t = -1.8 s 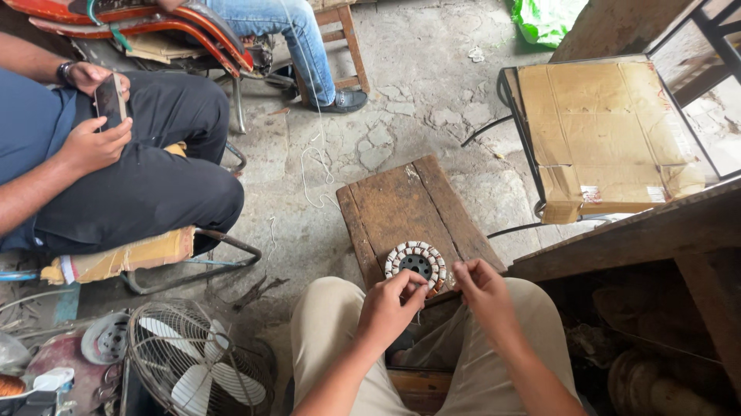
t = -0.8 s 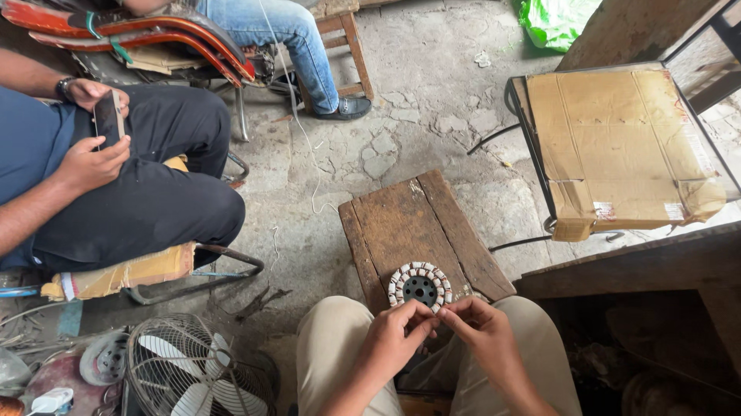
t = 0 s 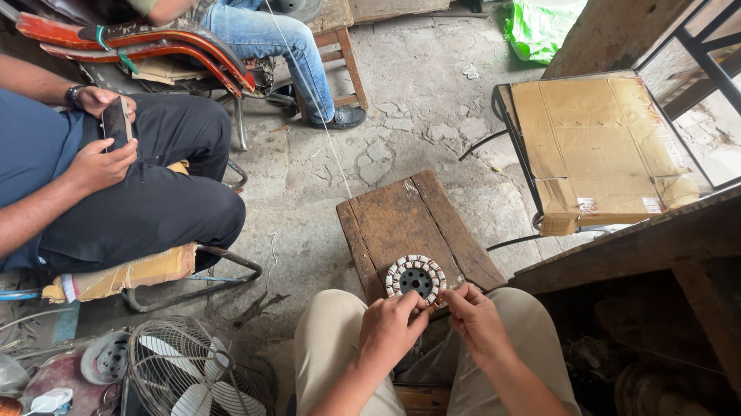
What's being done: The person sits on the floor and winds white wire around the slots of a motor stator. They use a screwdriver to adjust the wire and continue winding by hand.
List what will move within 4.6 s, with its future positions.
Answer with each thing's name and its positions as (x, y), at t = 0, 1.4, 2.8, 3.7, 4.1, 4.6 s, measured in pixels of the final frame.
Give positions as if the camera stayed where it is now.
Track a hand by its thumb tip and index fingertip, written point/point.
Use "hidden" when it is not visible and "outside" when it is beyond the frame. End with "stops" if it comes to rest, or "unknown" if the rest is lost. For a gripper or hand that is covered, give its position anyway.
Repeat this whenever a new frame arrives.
left hand: (428, 311)/(418, 310) (439, 323)/(424, 326) (442, 320)/(430, 356) (444, 325)/(433, 363) stops
right hand: (446, 291)/(459, 304) (443, 285)/(445, 291) (439, 293)/(443, 296) (435, 292)/(444, 295) (430, 291)/(439, 294) (430, 291)/(437, 294)

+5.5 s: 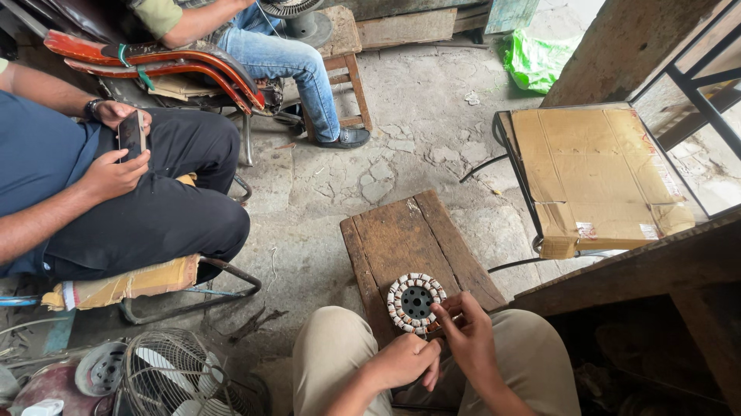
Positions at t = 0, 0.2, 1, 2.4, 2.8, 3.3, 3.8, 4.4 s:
white binding string: (424, 334) (425, 336) (426, 337) (417, 353) (423, 353) (419, 358) (414, 357) (420, 345)
left hand: (440, 342)/(425, 382) (440, 341)/(425, 382) (445, 342)/(435, 376) (426, 318)/(430, 325) (433, 326)/(433, 326) (433, 328)/(435, 330) (433, 331)/(432, 333) (423, 317)/(424, 322)

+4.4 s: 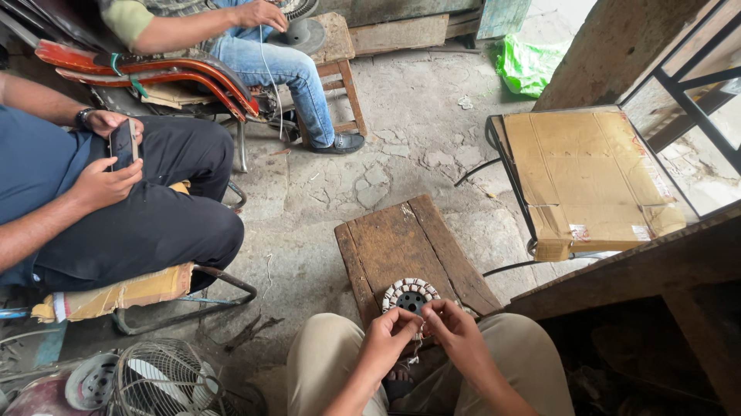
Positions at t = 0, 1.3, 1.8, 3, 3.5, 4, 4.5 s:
left hand: (419, 320)/(420, 326) (425, 329)/(422, 334) (426, 331)/(422, 336) (422, 330)/(417, 317) (417, 332)/(417, 323) (409, 320)/(409, 318) (407, 318)/(406, 315)
right hand: (428, 312)/(424, 312) (427, 318)/(427, 317) (429, 318)/(431, 315) (421, 322)/(423, 321) (417, 326)/(422, 325) (422, 319)/(419, 310) (415, 329)/(418, 324)

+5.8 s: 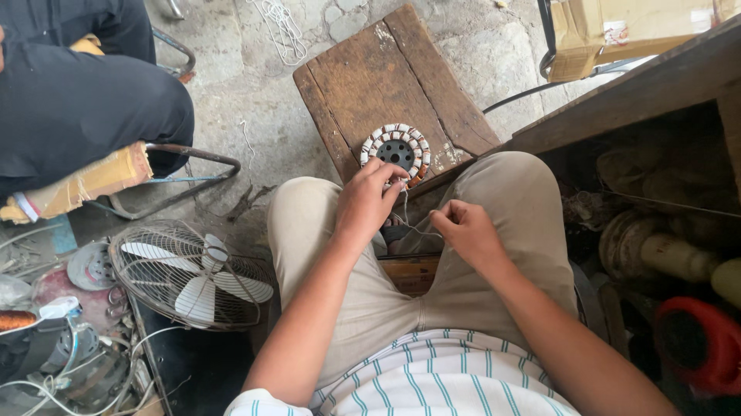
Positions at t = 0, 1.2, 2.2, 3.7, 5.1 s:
left hand: (402, 183)/(403, 175) (402, 189)/(409, 176) (400, 189)/(406, 174) (398, 190)/(405, 177) (381, 164)/(386, 160)
right hand: (431, 214)/(439, 226) (428, 208)/(437, 208) (426, 207)/(430, 202) (423, 207)/(425, 213) (401, 244)/(406, 217)

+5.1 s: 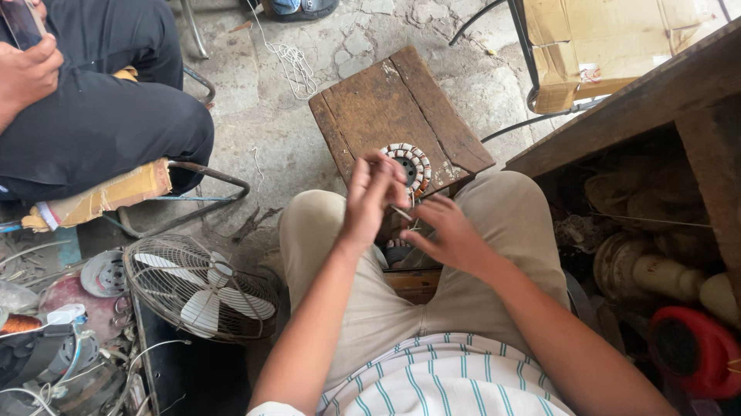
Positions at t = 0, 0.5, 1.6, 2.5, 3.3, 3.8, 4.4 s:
white binding string: (409, 215) (410, 258) (436, 280) (420, 273) (409, 277) (408, 276) (414, 271)
left hand: (383, 166)/(387, 163) (413, 204)/(400, 198) unknown
right hand: (401, 239)/(405, 215) (409, 355)/(395, 344) (421, 233)/(422, 235) (423, 288)/(436, 283) (440, 216)/(434, 202) (410, 229)/(414, 204) (424, 220)/(423, 206)

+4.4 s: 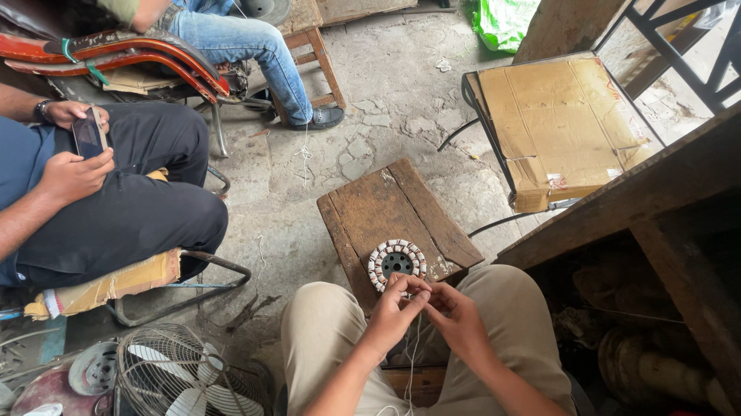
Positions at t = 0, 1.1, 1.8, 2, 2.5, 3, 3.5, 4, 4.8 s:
white binding string: (412, 358) (415, 344) (413, 342) (413, 349) (406, 354) stops
left hand: (427, 295)/(426, 292) (399, 279)/(397, 279) (392, 274)/(389, 273) (397, 270)/(393, 269) (389, 267)/(385, 259) (398, 280)/(401, 263) (402, 283)/(404, 262) (402, 284)/(402, 264) (408, 279)/(404, 269)
right hand: (422, 305)/(421, 291) (415, 311)/(421, 315) (417, 304)/(423, 311) (422, 301)/(429, 309) (439, 296)/(450, 298) (429, 302)/(440, 301) (429, 296)/(438, 296) (433, 298)/(436, 291) (423, 292)/(429, 288)

